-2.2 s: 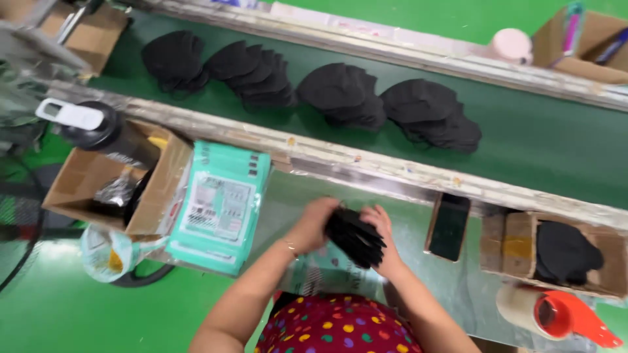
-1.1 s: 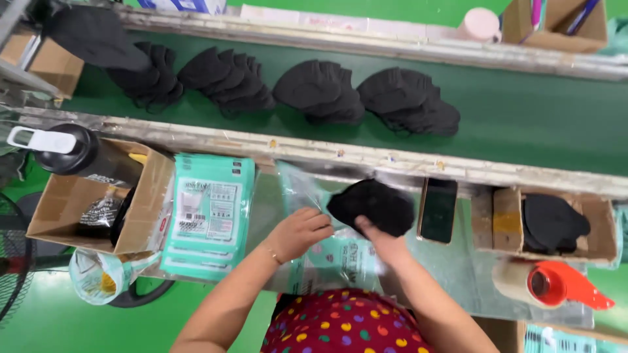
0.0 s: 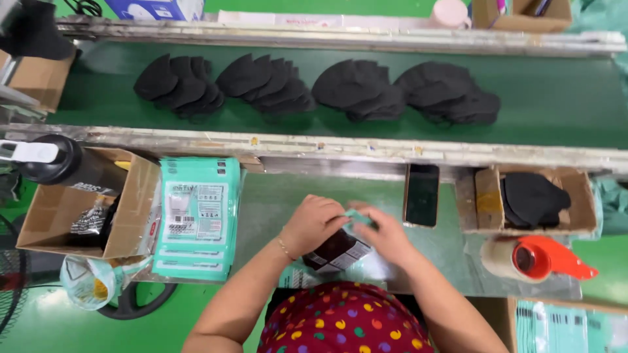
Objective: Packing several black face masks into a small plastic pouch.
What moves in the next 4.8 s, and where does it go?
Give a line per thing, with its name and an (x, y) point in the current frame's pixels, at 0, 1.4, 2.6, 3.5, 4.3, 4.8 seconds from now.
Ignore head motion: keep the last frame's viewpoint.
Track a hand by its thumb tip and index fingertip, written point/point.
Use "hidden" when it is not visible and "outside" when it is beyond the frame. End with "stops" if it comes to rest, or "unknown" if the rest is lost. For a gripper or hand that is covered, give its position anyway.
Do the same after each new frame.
stack of black face masks: (334, 247) (343, 243) (581, 87) (581, 87) (581, 87) hidden
stack of black face masks: (447, 92) (447, 92) (462, 81) (318, 204) (316, 204) (312, 205)
teal plastic pouch: (336, 241) (346, 237) (575, 82) (575, 82) (575, 82) hidden
left hand: (345, 219)/(340, 215) (353, 216)/(349, 212) (457, 239)/(476, 199) (310, 203)/(321, 187) (321, 223)/(316, 182) (322, 221)/(310, 186)
right hand: (355, 225)/(356, 213) (361, 219)/(366, 216) (462, 104)/(511, 68) (390, 201)/(379, 178) (341, 224)/(337, 203) (340, 221)/(351, 199)

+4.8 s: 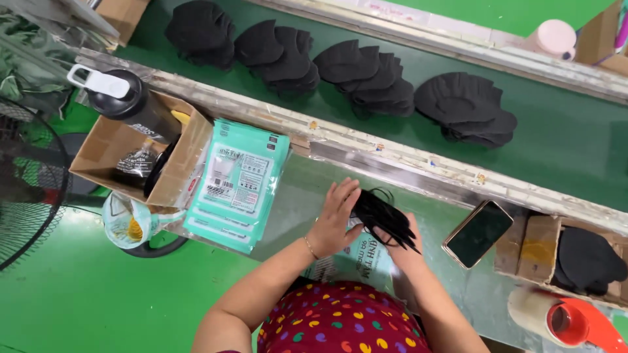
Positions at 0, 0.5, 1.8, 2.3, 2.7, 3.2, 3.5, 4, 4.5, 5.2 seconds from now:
stack of black face masks: (383, 219) (369, 237) (403, 237) (384, 226) (402, 222) (361, 234) (364, 247) (368, 244) outside hidden
stack of black face masks: (465, 109) (465, 109) (465, 109) (465, 109) (465, 109) (465, 109) (465, 109) (465, 109) (556, 132) (417, 207)
teal plastic pouch: (240, 175) (240, 175) (244, 183) (320, 193) (338, 222) (352, 230) (368, 243) (371, 243) outside hidden
left hand: (358, 227)/(359, 190) (342, 224)/(354, 199) (252, 160)/(245, 157) (329, 216)/(339, 212) (370, 226)/(373, 213) (379, 208)/(374, 207) (381, 221)/(376, 216) (382, 218)/(377, 216) (363, 204)/(368, 203) (387, 208)/(403, 198)
right hand: (372, 231)/(389, 213) (364, 241)/(375, 203) (406, 248)/(412, 233) (376, 243)/(377, 225) (375, 239)/(379, 227) (369, 251)/(366, 244) (393, 229)/(398, 214) (397, 231)/(403, 231) (599, 151)/(617, 141) (437, 230)/(453, 191)

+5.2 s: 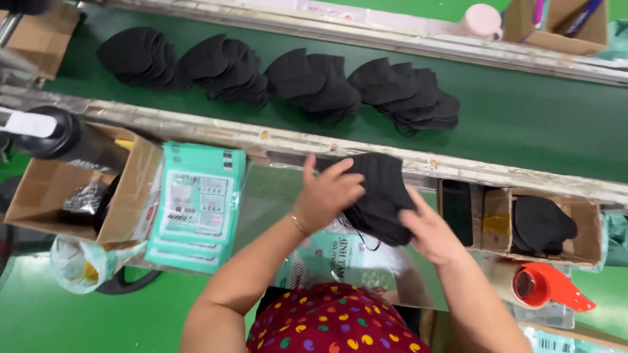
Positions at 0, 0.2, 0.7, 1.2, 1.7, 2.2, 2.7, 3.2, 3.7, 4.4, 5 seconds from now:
stack of black face masks: (378, 197) (361, 207) (345, 229) (367, 217) (353, 225) (353, 211) (321, 236) (329, 250) (418, 164) (614, 128) (614, 128)
stack of black face masks: (403, 94) (403, 94) (403, 94) (403, 94) (403, 94) (403, 94) (403, 94) (403, 94) (403, 94) (531, 96) (344, 217)
teal plastic pouch: (198, 196) (198, 196) (198, 196) (196, 203) (251, 201) (316, 219) (315, 227) (332, 247) (434, 156) (616, 126) (616, 126)
left hand: (350, 202)/(362, 191) (330, 222)/(334, 187) (314, 227)/(327, 204) (212, 175)/(199, 161) (270, 204)/(269, 196) (321, 219)/(319, 193) (330, 201)/(327, 198) (341, 224)/(337, 221) (332, 203)/(332, 186) (319, 211)/(319, 196) (335, 226)/(335, 181)
right hand: (400, 217)/(410, 175) (365, 237)/(402, 182) (346, 229)/(349, 205) (363, 232)/(358, 214) (346, 238)/(349, 218) (344, 231)/(343, 217) (339, 242)/(338, 237) (348, 228)/(348, 225) (466, 188)/(464, 186) (514, 114)/(560, 97) (343, 243)/(379, 189)

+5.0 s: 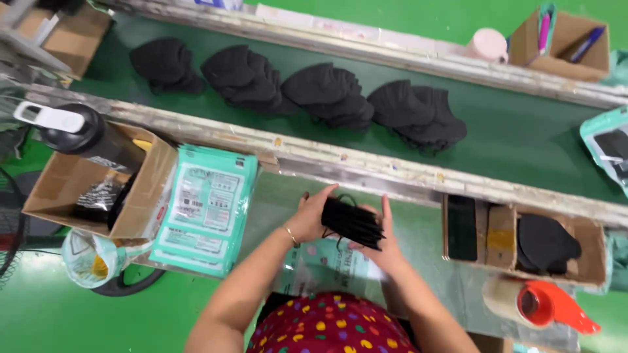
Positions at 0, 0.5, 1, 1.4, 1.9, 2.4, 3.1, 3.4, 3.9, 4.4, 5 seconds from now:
stack of black face masks: (352, 222) (363, 227) (356, 229) (362, 217) (349, 246) (370, 259) (394, 250) (447, 213) outside stops
stack of black face masks: (417, 115) (417, 115) (417, 115) (417, 115) (417, 115) (417, 115) (417, 115) (417, 115) (502, 237) (391, 227) (382, 244)
teal plastic pouch: (207, 199) (209, 194) (271, 195) (314, 218) (342, 237) (366, 254) (387, 247) (445, 215) outside stops
left hand: (342, 231)/(344, 186) (226, 162)/(221, 154) (291, 215)/(297, 206) (332, 226)/(336, 211) (359, 215)/(358, 214) (377, 232)/(371, 228) (387, 223)/(384, 221) (416, 179)/(413, 157) (446, 218)/(474, 207) (376, 246)/(365, 188) (358, 256)/(368, 201)
right hand: (349, 249)/(386, 196) (368, 238)/(368, 217) (348, 250)/(347, 233) (348, 236)/(349, 217) (361, 254)/(358, 249) (376, 242)/(378, 226) (392, 237)/(398, 237) (470, 233)/(466, 230) (474, 230)/(503, 216) (383, 247)/(392, 229) (373, 249)/(392, 217)

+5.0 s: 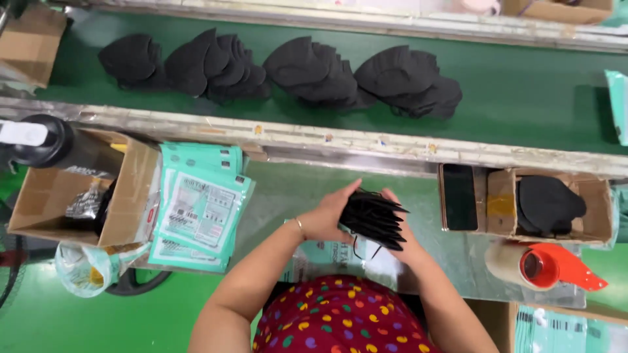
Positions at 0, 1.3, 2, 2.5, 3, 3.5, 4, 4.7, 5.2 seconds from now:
stack of black face masks: (374, 219) (375, 194) (341, 249) (349, 245) (359, 237) (589, 68) (589, 68) hidden hidden
stack of black face masks: (408, 80) (408, 80) (408, 80) (408, 80) (408, 80) (413, 65) (392, 188) (364, 213) (363, 214)
teal plastic pouch: (201, 213) (299, 199) (339, 244) (353, 238) (365, 233) (586, 60) (586, 60) hidden hidden
teal plastic pouch: hidden (194, 197) (194, 197) (194, 197) (194, 197) (194, 197) (194, 197) (190, 203) (289, 198)
left hand: (352, 233)/(357, 176) (309, 227)/(316, 222) (344, 212)/(346, 211) (363, 218)/(361, 213) (372, 206)/(369, 201) (417, 102)/(418, 69) (370, 216)/(371, 166) (211, 169)/(200, 159) (311, 214)/(315, 210)
right hand: (369, 223)/(385, 188) (353, 213)/(353, 202) (343, 244)/(340, 232) (365, 218)/(368, 207) (385, 219)/(388, 217) (459, 191)/(455, 179) (374, 224)/(403, 188) (383, 223)/(373, 205) (367, 213)/(366, 204)

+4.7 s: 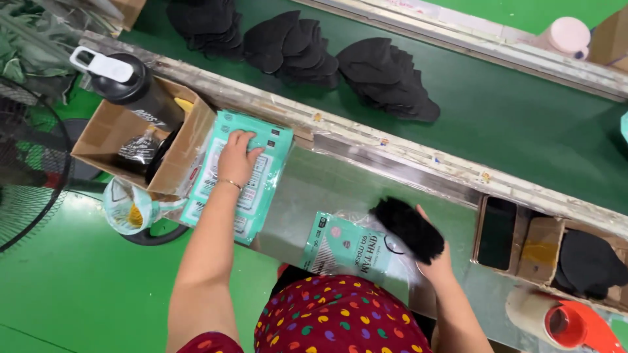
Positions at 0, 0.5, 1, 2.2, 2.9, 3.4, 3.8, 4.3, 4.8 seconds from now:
stack of black face masks: (408, 228) (405, 228) (415, 226) (439, 259) outside stops
stack of black face masks: (386, 78) (386, 78) (386, 78) (386, 78) (475, 105) (421, 215) (416, 217) (397, 235) (388, 235)
teal plastic pouch: (240, 175) (341, 195) (384, 225) (446, 257) outside stops
teal plastic pouch: hidden (247, 166) (247, 166) (247, 166) (247, 166) (247, 166) (247, 166) (243, 171) (313, 179)
left hand: (261, 148)/(254, 137) (347, 216)/(353, 213) (388, 204)/(386, 187) (419, 225)/(418, 222) (485, 136)/(492, 103) (414, 230)/(431, 184) (390, 226)/(409, 186) (257, 137)/(251, 124) (312, 183)/(325, 176)
right hand: (411, 244)/(407, 223) (399, 230)/(399, 221) (401, 241)/(400, 226) (419, 233)/(418, 230) (509, 237)/(518, 222) (417, 239)/(451, 214) (399, 237)/(429, 207) (400, 247)/(401, 221) (384, 239)/(386, 217)

